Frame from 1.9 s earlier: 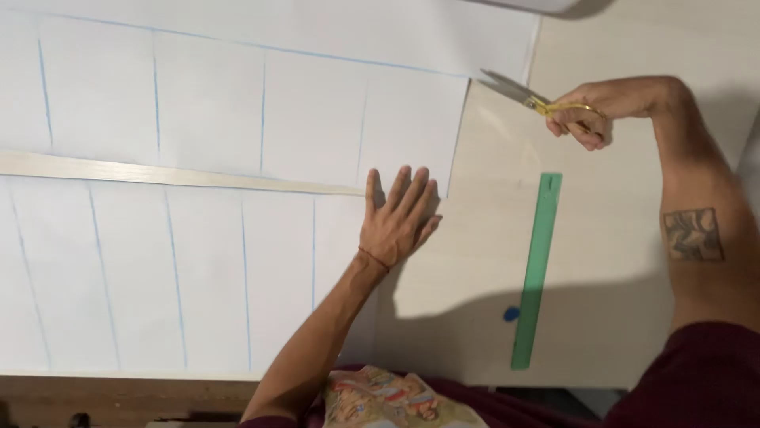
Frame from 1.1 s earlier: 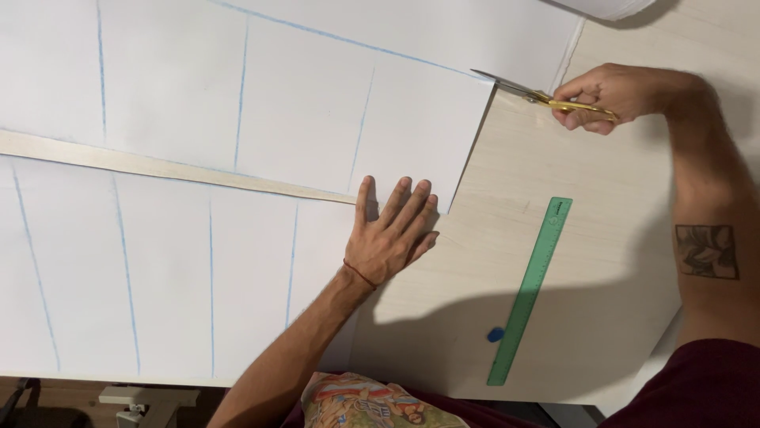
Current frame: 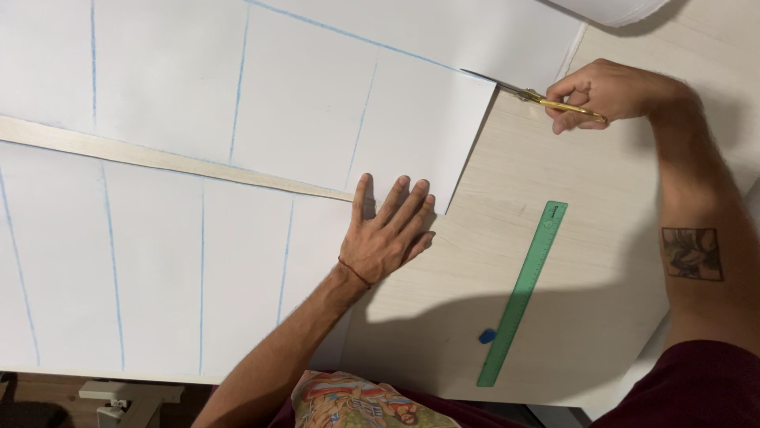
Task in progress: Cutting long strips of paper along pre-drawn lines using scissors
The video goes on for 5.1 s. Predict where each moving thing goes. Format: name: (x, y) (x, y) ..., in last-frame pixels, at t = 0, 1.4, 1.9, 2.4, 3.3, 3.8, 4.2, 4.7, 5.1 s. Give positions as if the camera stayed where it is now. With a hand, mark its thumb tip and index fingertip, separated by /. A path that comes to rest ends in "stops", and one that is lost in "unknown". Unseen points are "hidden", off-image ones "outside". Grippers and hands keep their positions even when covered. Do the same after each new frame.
gold-handled scissors: (531, 95) (497, 81) (480, 76) (458, 70) (428, 63) (406, 55) (385, 51) (355, 40) (330, 32)
narrow blue-lined paper strip: (243, 93) (240, 97) (240, 98) (212, 91) (103, 58) (98, 57) (90, 53) (67, 53) (69, 53)
right hand: (557, 127)/(564, 132) (516, 110)/(526, 121) (493, 112)/(516, 112) (472, 106)/(497, 104) (435, 98)/(475, 85) (412, 88)/(446, 85) (393, 84)/(431, 70) (363, 75)/(402, 66) (339, 70)/(384, 54)

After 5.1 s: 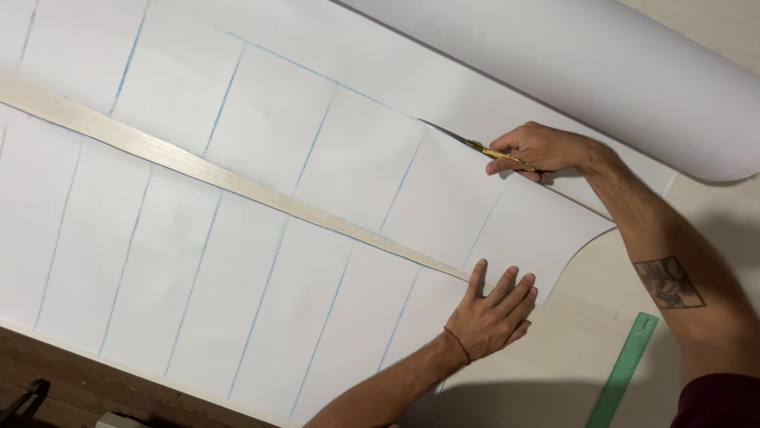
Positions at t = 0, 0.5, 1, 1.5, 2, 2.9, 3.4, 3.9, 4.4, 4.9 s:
gold-handled scissors: (480, 147) (463, 140) (445, 132) (423, 122) (409, 115) (381, 103) (375, 100) (394, 104) (395, 102) (374, 92)
narrow blue-lined paper strip: (297, 137) (290, 134) (285, 132) (277, 127) (271, 125) (259, 119) (220, 106) (216, 107) (208, 103) (202, 103)
left hand: (529, 321)/(533, 291) (528, 321)/(533, 292) (528, 321)/(531, 291) (527, 322)/(531, 291) (526, 324)/(531, 292) (528, 325)/(533, 294) (448, 264)/(441, 243) (306, 187)/(297, 128) (299, 185)/(293, 129) (300, 182)/(293, 130)
right hand: (481, 174)/(519, 167) (464, 165)/(501, 160) (449, 157)/(485, 149) (429, 146)/(463, 139) (414, 139)/(447, 133) (382, 123)/(409, 127) (379, 119)/(409, 125) (399, 124)/(409, 129) (405, 123)/(411, 128) (383, 113)/(392, 119)

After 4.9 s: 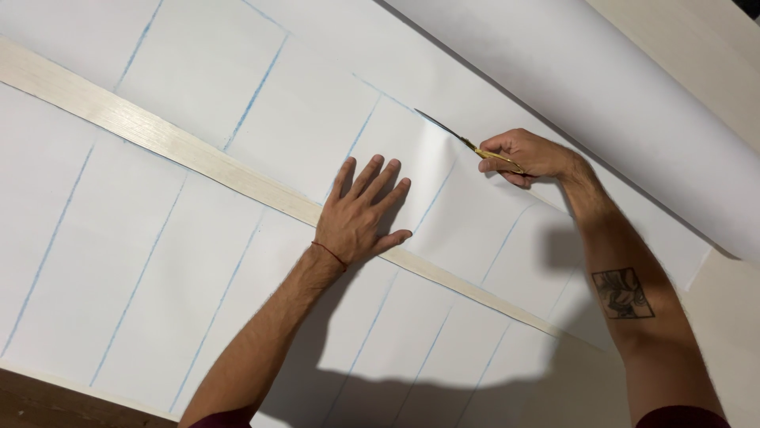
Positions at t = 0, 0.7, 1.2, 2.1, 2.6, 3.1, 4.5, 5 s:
gold-handled scissors: (473, 147) (452, 130) (437, 120) (406, 102) (386, 87) (370, 75) (314, 45) (291, 36)
narrow blue-lined paper strip: (347, 155) (345, 154) (343, 156) (310, 134) (305, 135) (298, 134) (266, 113) (271, 109)
left hand: (414, 235)/(409, 181) (413, 234)/(409, 181) (413, 234)/(411, 179) (412, 232)/(410, 181) (410, 231)/(411, 182) (409, 231)/(410, 184) (400, 248)/(405, 195) (385, 265)/(399, 207)
right hand: (482, 169)/(484, 174) (459, 152)/(458, 155) (443, 140)/(441, 141) (413, 116)/(413, 122) (392, 103)/(396, 110) (377, 91)/(378, 96) (320, 64)/(336, 81) (297, 58)/(323, 65)

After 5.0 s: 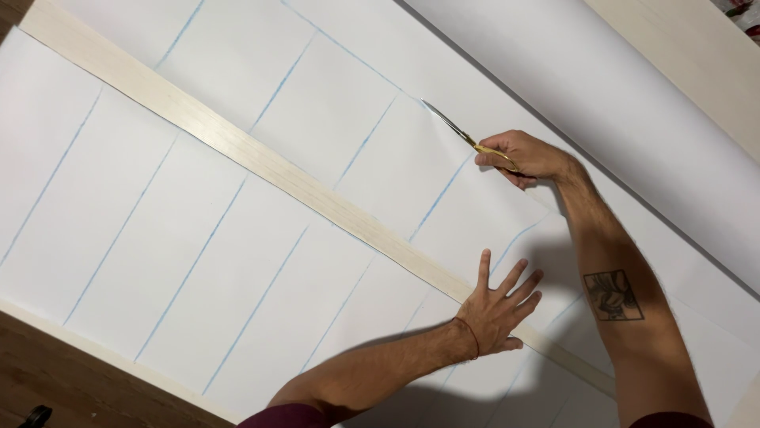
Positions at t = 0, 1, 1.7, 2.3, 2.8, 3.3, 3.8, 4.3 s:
gold-handled scissors: (471, 143) (443, 116) (419, 97) (399, 85) (383, 73) (383, 74) (371, 67) (364, 64)
narrow blue-lined paper strip: (445, 202) (440, 194) (440, 192) (436, 189) (437, 187) (405, 177) (379, 167) (365, 151)
left hand: (522, 347)/(539, 294) (520, 350)/(541, 297) (510, 352)/(534, 302) (514, 354)/(539, 302) (516, 357)/(541, 306) (329, 137)/(285, 58) (335, 146)/(278, 65) (334, 150)/(281, 68)
right hand: (474, 161)/(495, 169) (447, 135)/(469, 145) (421, 115)/(449, 123) (401, 102)/(428, 112) (383, 89)/(414, 98) (385, 91)/(416, 98) (373, 88)/(405, 94) (372, 84)/(387, 103)

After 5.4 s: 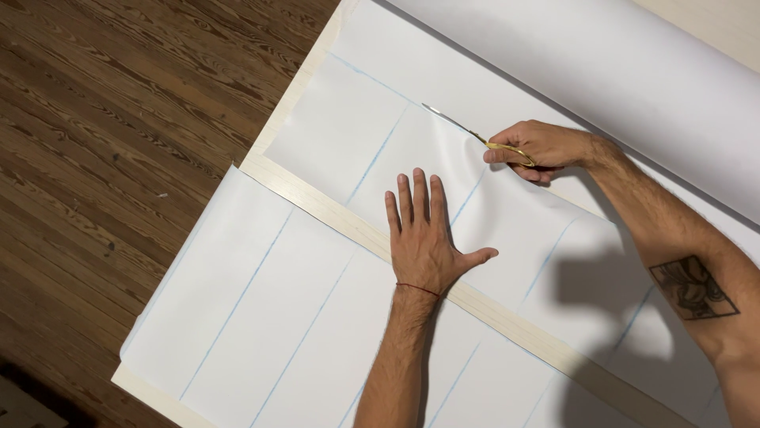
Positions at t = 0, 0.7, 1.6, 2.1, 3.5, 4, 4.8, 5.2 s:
gold-handled scissors: (481, 139) (462, 127) (430, 110) (415, 99) (349, 62) (741, 170) outside outside
narrow blue-lined paper strip: (511, 244) (510, 238) (496, 227) (491, 220) (474, 198) (514, 232) (678, 350) (678, 350)
left hand: (499, 253)/(436, 177) (499, 253)/(436, 178) (495, 255)/(432, 180) (495, 252)/(432, 180) (497, 254)/(431, 177) (486, 251)/(426, 173) (542, 369)/(539, 319) outside
right hand: (482, 159)/(505, 174) (466, 146)/(481, 161) (435, 128)/(452, 147) (418, 118)/(448, 132) (347, 85)/(392, 81) (676, 202)/(678, 171) outside outside

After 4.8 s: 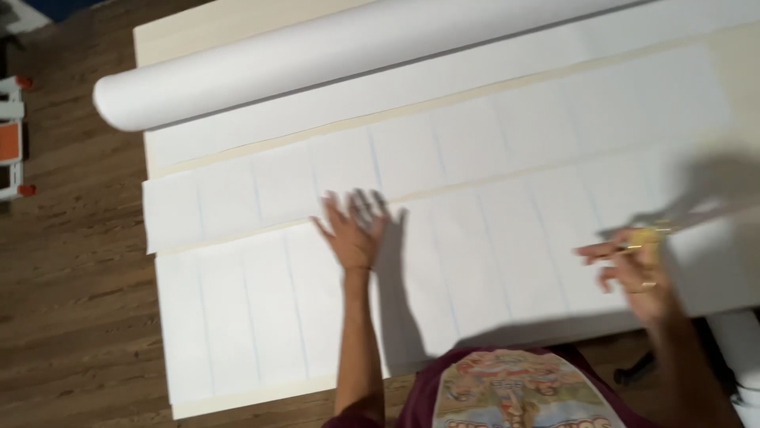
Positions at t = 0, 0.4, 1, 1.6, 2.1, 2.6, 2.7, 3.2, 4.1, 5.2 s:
gold-handled scissors: (644, 238) (597, 286) (626, 301) (626, 397) (703, 381) (713, 366) (710, 364) (691, 348) (694, 348) (696, 339)
wide blue-lined paper strip: (433, 279) (433, 279) (433, 279) (433, 279) (433, 279) (476, 263) (476, 263) (482, 269) (503, 275) (503, 271)
left hand: (382, 222)/(348, 199) (549, 329)/(541, 304) (548, 359)/(539, 339) (559, 407)/(552, 388) (652, 372)/(636, 365) (668, 317)/(662, 305) (670, 317)/(664, 305) (673, 318)/(669, 312) (704, 319)/(697, 315) (703, 320)/(697, 314)
right hand: (622, 255)/(617, 246) (581, 310)/(572, 312) (607, 321)/(599, 329) (648, 417)/(604, 422) (716, 396)/(686, 407) (729, 384)/(714, 404) (724, 382)/(709, 401) (699, 370)/(690, 387) (699, 367)/(702, 387) (699, 360)/(701, 378)

